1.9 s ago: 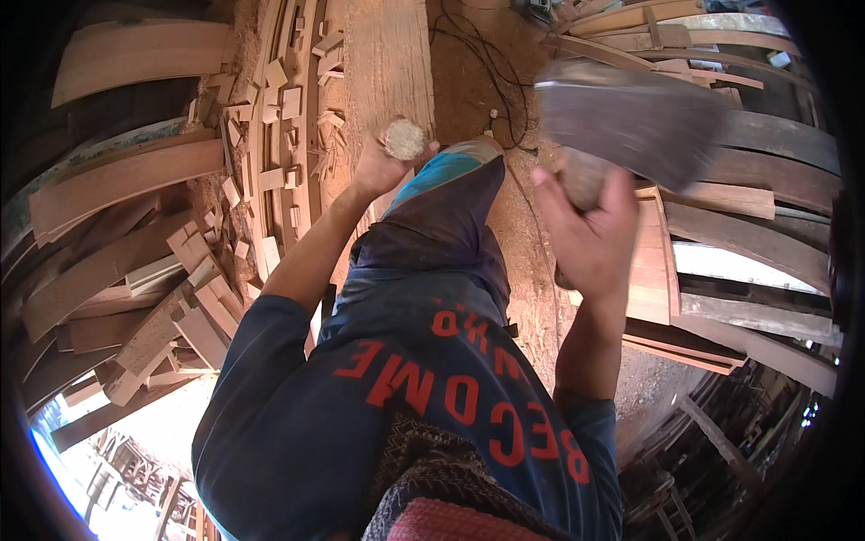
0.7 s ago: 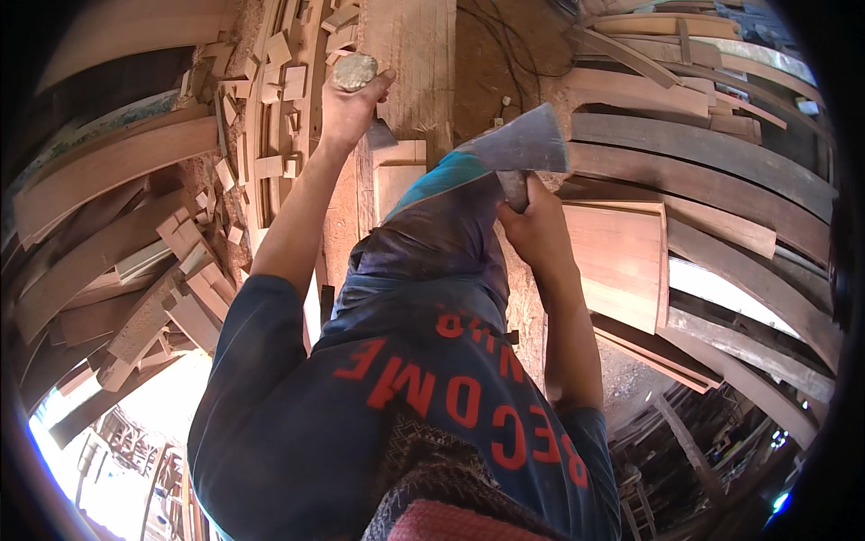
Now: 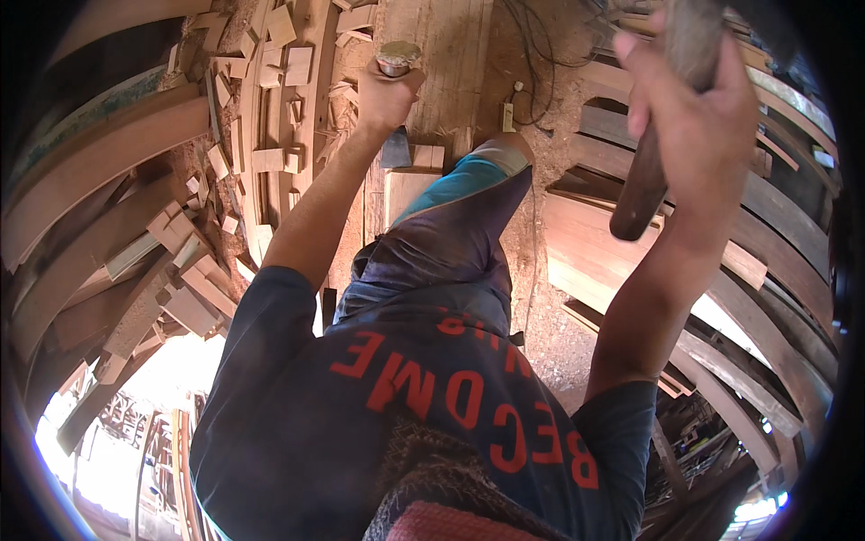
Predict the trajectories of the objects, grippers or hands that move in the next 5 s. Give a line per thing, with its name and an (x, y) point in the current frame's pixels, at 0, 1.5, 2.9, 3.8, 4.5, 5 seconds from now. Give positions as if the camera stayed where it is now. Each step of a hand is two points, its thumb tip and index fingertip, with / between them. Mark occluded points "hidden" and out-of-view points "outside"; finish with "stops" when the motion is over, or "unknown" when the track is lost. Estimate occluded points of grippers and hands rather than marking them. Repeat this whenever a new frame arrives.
steel hatchet with wooden handle: (683, 68) (629, 75) (570, 190) (513, 211) (432, 197) (550, 205)
wide chisel with wooden handle: (396, 84) (385, 92) (420, 135) (372, 140) (379, 170) (413, 170)
left hand: (421, 72)/(417, 70) (410, 72)/(401, 61) (463, 150)/(447, 145) (410, 147)/(398, 144) (427, 185)/(415, 168) (448, 192)/(436, 174)
right hand: (621, 28)/(642, 31) (596, 100)/(607, 92) (541, 249)/(555, 224) (501, 260)/(514, 240) (460, 239)/(466, 219) (513, 258)/(526, 232)

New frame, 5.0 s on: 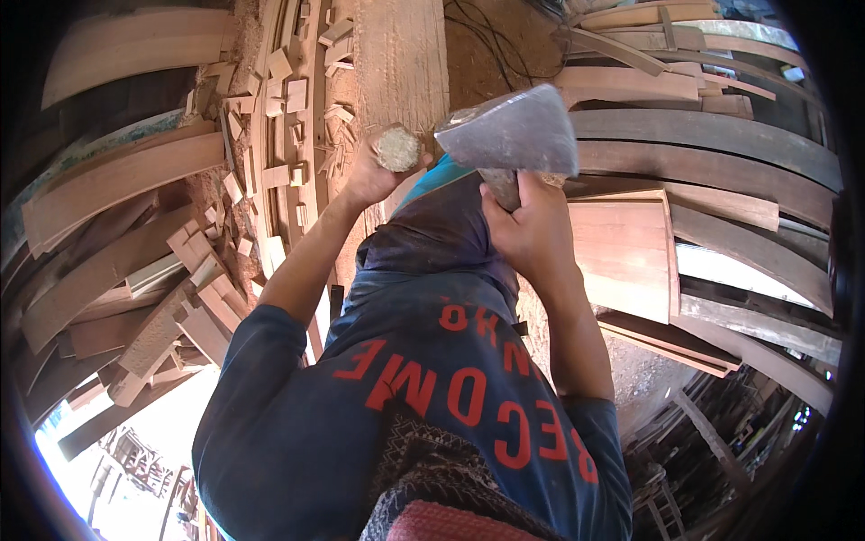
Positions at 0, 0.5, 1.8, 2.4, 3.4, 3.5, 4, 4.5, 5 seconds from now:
steel hatchet with wooden handle: (511, 141) (507, 175) (565, 178) (562, 156) (532, 148) (529, 150) (549, 142) (472, 173) (551, 151)
wide chisel with wooden handle: (396, 150) (393, 119) (458, 148) (422, 111) (389, 114) (400, 122) (411, 128) (421, 157) (520, 230)
left hand: (430, 166)/(417, 152) (427, 119)/(418, 121) (486, 157)/(474, 143) (454, 121)/(445, 116) (425, 117)/(412, 114) (435, 127)/(424, 125) (445, 138)/(432, 132) (443, 161)/(434, 150) (529, 242)/(552, 217)
right hand: (489, 196)/(497, 173) (502, 226)/(512, 201) (541, 223)/(556, 202) (536, 203)/(549, 184) (522, 204)/(531, 184) (520, 209)/(527, 187) (529, 204)/(543, 174) (493, 212)/(496, 200) (532, 205)/(525, 181)

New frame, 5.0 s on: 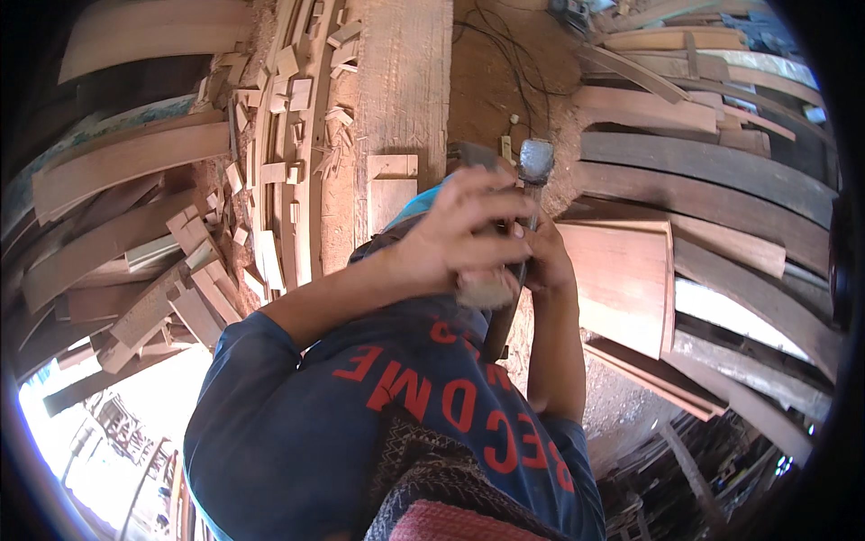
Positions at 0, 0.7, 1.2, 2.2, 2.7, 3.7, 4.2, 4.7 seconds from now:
steel hatchet with wooden handle: (534, 176) (610, 209) (602, 168) (598, 149) (601, 145) (544, 187) outside (441, 39)
wide chisel with wooden handle: (487, 257) (592, 250) (594, 218) (590, 201) (600, 206) (364, 75) (386, 80) (351, 90)
wooden board with tenon end: (391, 196) (390, 220) (353, 241) (394, 192) (388, 193) (388, 184) stops
left hand: (497, 269)/(520, 248) (400, 249)/(363, 244) (360, 247)/(344, 236) (406, 188)/(381, 151) (413, 220)/(369, 186) (392, 63)/(383, 66) (402, 74)/(400, 73) (374, 82)/(370, 80)
right hand: (506, 230)/(504, 205) (592, 232)/(597, 226) (591, 194)/(596, 186) (587, 175)/(591, 169) (594, 180)/(596, 169) (523, 203)/(529, 209) (496, 8)/(513, 10) (451, 92)/(460, 77)

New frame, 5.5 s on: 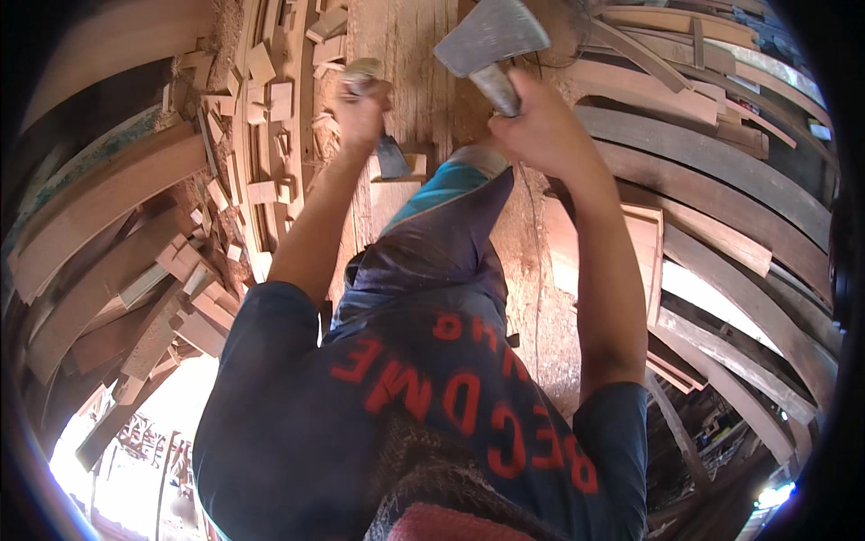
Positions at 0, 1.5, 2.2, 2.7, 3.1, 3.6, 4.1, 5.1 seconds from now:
steel hatchet with wooden handle: (489, 49) (507, 238) (517, 211) (427, 189) (519, 200) (470, 204) (744, 401) (473, 197)
wide chisel with wooden handle: (369, 103) (421, 194) (368, 153) (346, 159) (399, 176) (350, 152) (371, 164) (263, 161)
left hand: (388, 82)/(384, 84) (453, 207)/(445, 195) (405, 171)/(389, 162) (375, 166)/(365, 164) (432, 192)/(421, 181) (387, 163)/(372, 158) (403, 179)/(389, 167) (278, 141)/(274, 137)
right hand: (501, 109)/(510, 91) (487, 254)/(499, 254) (492, 262)/(505, 247) (441, 240)/(451, 227) (485, 256)/(498, 238) (467, 255)/(479, 240) (637, 365)/(642, 368) (456, 253)/(476, 228)

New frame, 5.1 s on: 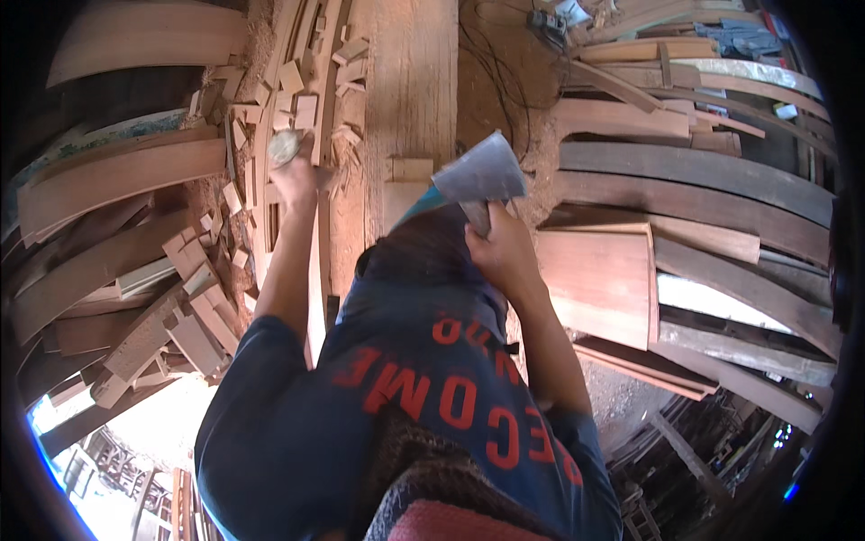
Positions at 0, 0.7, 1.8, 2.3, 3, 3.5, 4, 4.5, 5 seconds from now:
steel hatchet with wooden handle: (480, 177) (573, 164) (513, 203) (540, 250) (564, 241) (638, 250) (496, 184) (534, 197) (537, 204)
wide chisel with wooden handle: (291, 153) (399, 178) (389, 137) (464, 150) (452, 162) (448, 160) (382, 119) (454, 151) (458, 140)
left hand: (307, 136)/(304, 133) (425, 188)/(411, 176) (423, 143)/(404, 131) (484, 170)/(480, 153) (470, 189)/(472, 166) (467, 186)/(468, 160) (416, 118)/(412, 108) (478, 165)/(469, 150) (483, 164)/(475, 142)
right hand: (468, 227)/(484, 207) (498, 205)/(514, 189) (489, 246)/(502, 226) (508, 288)/(518, 272) (528, 277)/(540, 261) (558, 261)/(572, 253) (489, 231)/(501, 222) (502, 241)/(517, 219) (504, 249)/(519, 227)

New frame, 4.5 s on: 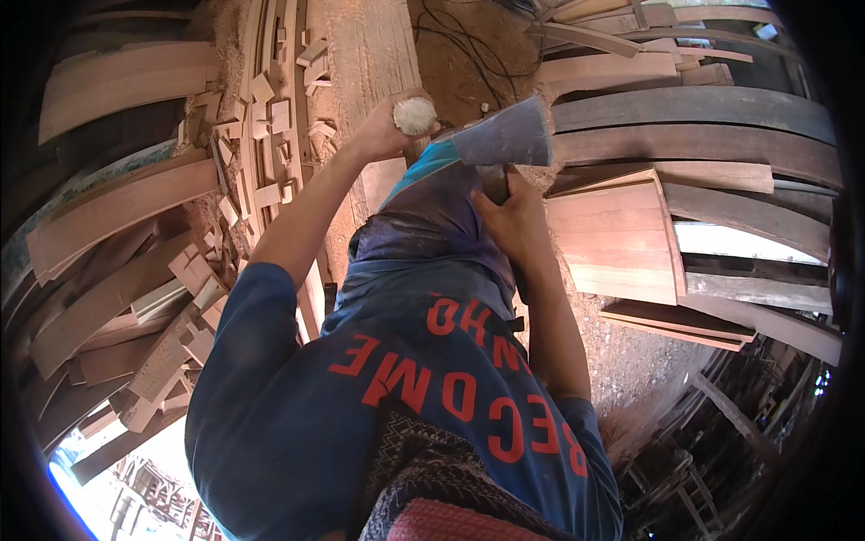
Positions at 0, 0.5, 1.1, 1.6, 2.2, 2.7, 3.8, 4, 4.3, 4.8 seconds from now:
steel hatchet with wooden handle: (503, 142) (507, 149) (524, 137) (523, 141) (492, 136) (513, 128) (502, 130) (537, 116) (563, 116) (613, 143)
wide chisel with wooden handle: (414, 116) (416, 106) (420, 123) (417, 129) (398, 102) (411, 115) (379, 94) (502, 175) (541, 169) (604, 181)
wooden board with tenon end: (381, 181) (381, 181) (381, 181) (381, 181) (381, 181) (381, 181) (381, 181) (381, 181) (381, 181) (381, 211)
left hand: (440, 124)/(430, 113) (445, 122)/(435, 104) (446, 143)/(439, 123) (440, 149)/(437, 127) (426, 115)/(415, 103) (438, 135)/(430, 116) (420, 90)/(408, 87) (529, 182)/(525, 150) (466, 182)/(445, 139) (411, 215)/(358, 197)
right hand: (477, 193)/(492, 170) (481, 202)/(496, 177) (490, 188)/(506, 173) (477, 176)/(495, 173) (470, 177)/(489, 178) (487, 169)/(502, 171) (475, 179)/(482, 172) (520, 150)/(504, 135) (549, 142)/(538, 130) (602, 159)/(600, 154)

